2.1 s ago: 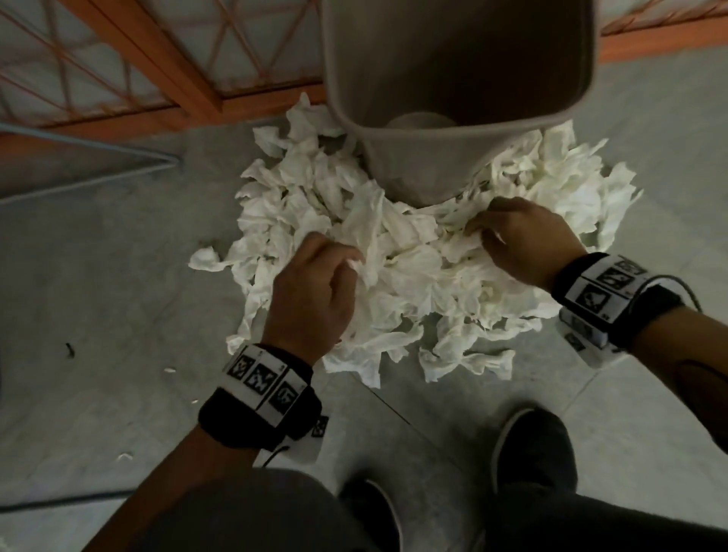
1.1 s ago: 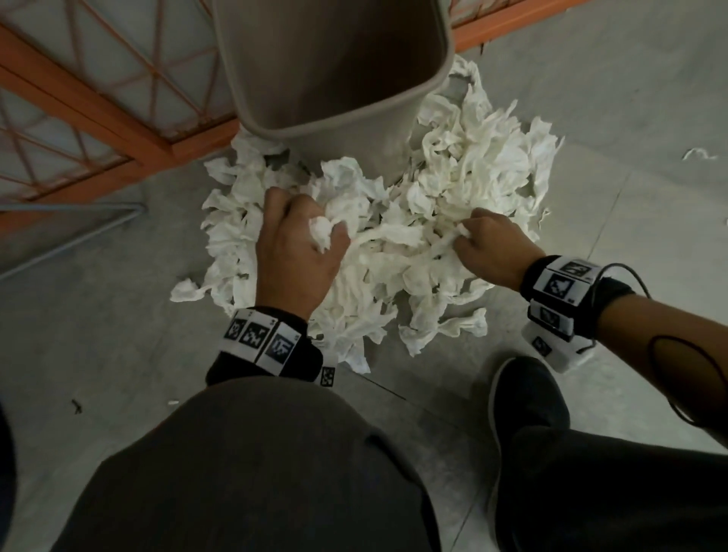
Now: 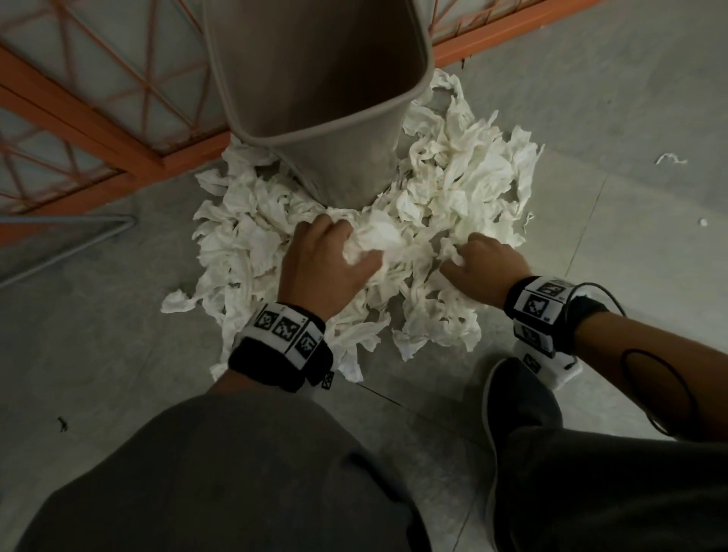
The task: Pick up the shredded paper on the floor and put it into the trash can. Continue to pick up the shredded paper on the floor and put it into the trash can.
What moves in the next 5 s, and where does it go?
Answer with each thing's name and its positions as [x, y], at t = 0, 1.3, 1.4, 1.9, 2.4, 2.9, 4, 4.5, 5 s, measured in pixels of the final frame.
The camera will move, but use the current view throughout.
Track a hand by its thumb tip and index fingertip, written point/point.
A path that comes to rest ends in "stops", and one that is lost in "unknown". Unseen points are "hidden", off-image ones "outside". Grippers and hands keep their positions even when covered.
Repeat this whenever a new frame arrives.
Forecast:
bunch of white shredded paper: [375, 239] outside outside [343, 101] stops
bunch of white shredded paper: [469, 165] [469, 165] [469, 165] [469, 165] [469, 165] [476, 156] [470, 181] [467, 185] [464, 194]
left hand: [373, 251]/[348, 239] outside outside [277, 35]/outside [456, 176]/[474, 140] [466, 153]/[462, 150] [492, 127]/[472, 125] [469, 152]/[478, 119] [488, 132]/[477, 137]
right hand: [441, 260]/[465, 273] outside outside outside [515, 146]/[504, 131] [497, 169]/[488, 149] [500, 190]/[500, 210] [509, 219]/[511, 211] [460, 254]/[478, 227]

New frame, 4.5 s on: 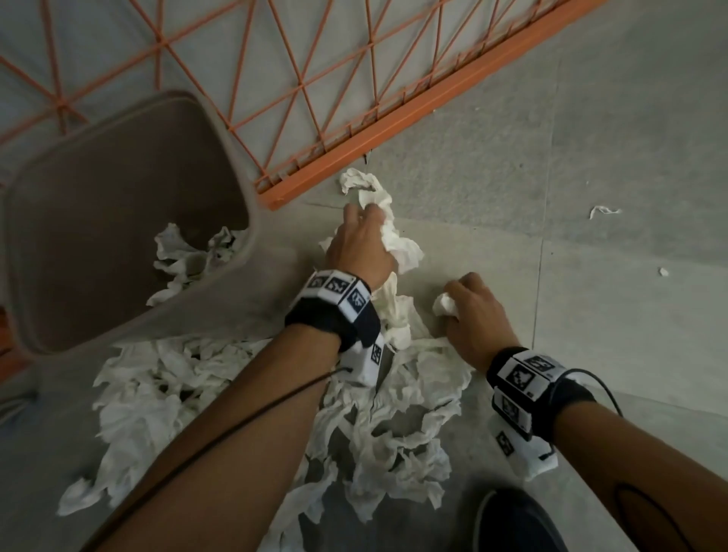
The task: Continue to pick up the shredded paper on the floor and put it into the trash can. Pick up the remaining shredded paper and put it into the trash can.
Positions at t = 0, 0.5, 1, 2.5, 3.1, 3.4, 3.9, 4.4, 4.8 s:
bunch of white shredded paper: [398, 279] [397, 290] [409, 302] [211, 188] [191, 233] [173, 249] stops
bunch of white shredded paper: hidden hidden hidden outside outside outside [363, 418] [343, 396] [335, 392]
left hand: [382, 253]/[383, 217] [391, 235]/[382, 240] [394, 267]/[394, 222] outside [31, 349]/outside [257, 402]/[261, 364] [306, 364]/[318, 344] [285, 386]/[278, 367] [282, 397]/[285, 383]
right hand: [445, 317]/[447, 305] [397, 374]/[416, 330] [440, 341]/[423, 334] [25, 116]/outside [4, 233]/outside [202, 215]/[188, 175] [384, 499]/[380, 421] [394, 424]/[384, 414] [355, 402]/[341, 388]

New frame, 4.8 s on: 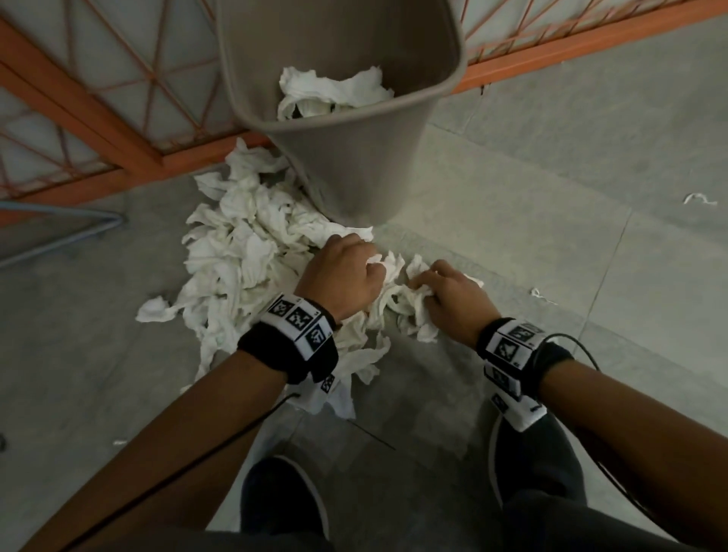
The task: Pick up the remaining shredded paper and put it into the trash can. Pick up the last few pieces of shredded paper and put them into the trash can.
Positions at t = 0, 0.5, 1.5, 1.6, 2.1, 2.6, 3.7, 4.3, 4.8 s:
bunch of white shredded paper: [400, 290] [406, 299] [350, 84] stops
bunch of white shredded paper: hidden hidden [224, 330] [224, 330] [224, 330] [186, 315] [228, 333] [242, 294] [283, 279]
left hand: [375, 265]/[372, 260] [389, 306]/[394, 288] [316, 25]/outside outside [259, 272]/[246, 224] [133, 243]/[150, 269] [212, 349]/[205, 325] [197, 302]/[204, 315] [265, 294]/[247, 278]
right hand: [429, 295]/[414, 283] [421, 296]/[423, 289] outside outside [296, 307]/[286, 281] [284, 282]/[283, 284] [297, 315]/[242, 298] [300, 311]/[298, 307] [317, 302]/[330, 293]

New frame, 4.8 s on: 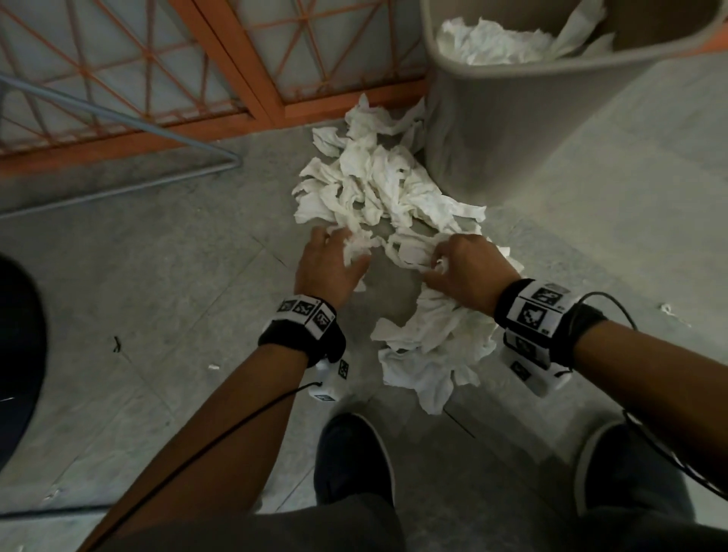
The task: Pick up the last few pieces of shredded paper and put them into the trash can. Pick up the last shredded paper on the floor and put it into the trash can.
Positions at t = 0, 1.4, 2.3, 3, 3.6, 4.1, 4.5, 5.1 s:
bunch of white shredded paper: [387, 245] outside [524, 14] stops
bunch of white shredded paper: [427, 330] [427, 330] [427, 330] [416, 211] [422, 250] [439, 277] [430, 261] [445, 288]
left hand: [367, 257]/[349, 238] outside [390, 134]/[371, 101] [347, 96]/[352, 119] [335, 178]/[344, 165] [404, 221]/[397, 193] [363, 174]/[361, 178] [362, 220]/[364, 185]
right hand: [423, 273]/[435, 266] outside [450, 264]/[416, 215] [440, 244]/[454, 242] [451, 253]/[437, 240] [456, 257]/[443, 215] [465, 244]/[446, 215] [478, 236]/[488, 244]

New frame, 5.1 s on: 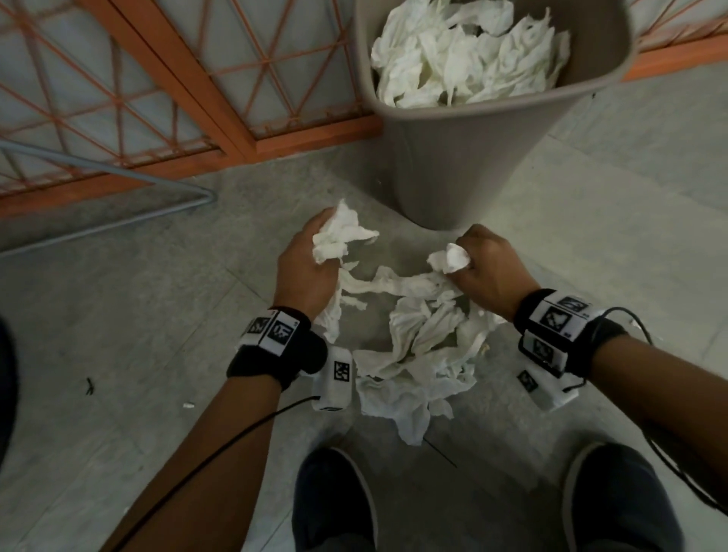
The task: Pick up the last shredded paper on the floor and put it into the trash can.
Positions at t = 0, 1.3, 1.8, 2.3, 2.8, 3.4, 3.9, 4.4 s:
bunch of white shredded paper: [404, 319] [417, 353] [419, 323] [408, 341] [459, 192] outside [476, 48] [467, 76]
left hand: [330, 249]/[331, 215] [439, 418]/[409, 344] [391, 323]/[386, 285] [397, 339]/[397, 310] [464, 184]/[469, 127] outside [478, 37]/outside [475, 41]/[488, 29]
right hand: [445, 260]/[457, 267] [442, 357]/[430, 312] [454, 333]/[448, 318] [435, 384]/[418, 340] [473, 181]/[448, 166] outside [508, 34]/[492, 26] [489, 65]/[487, 74]

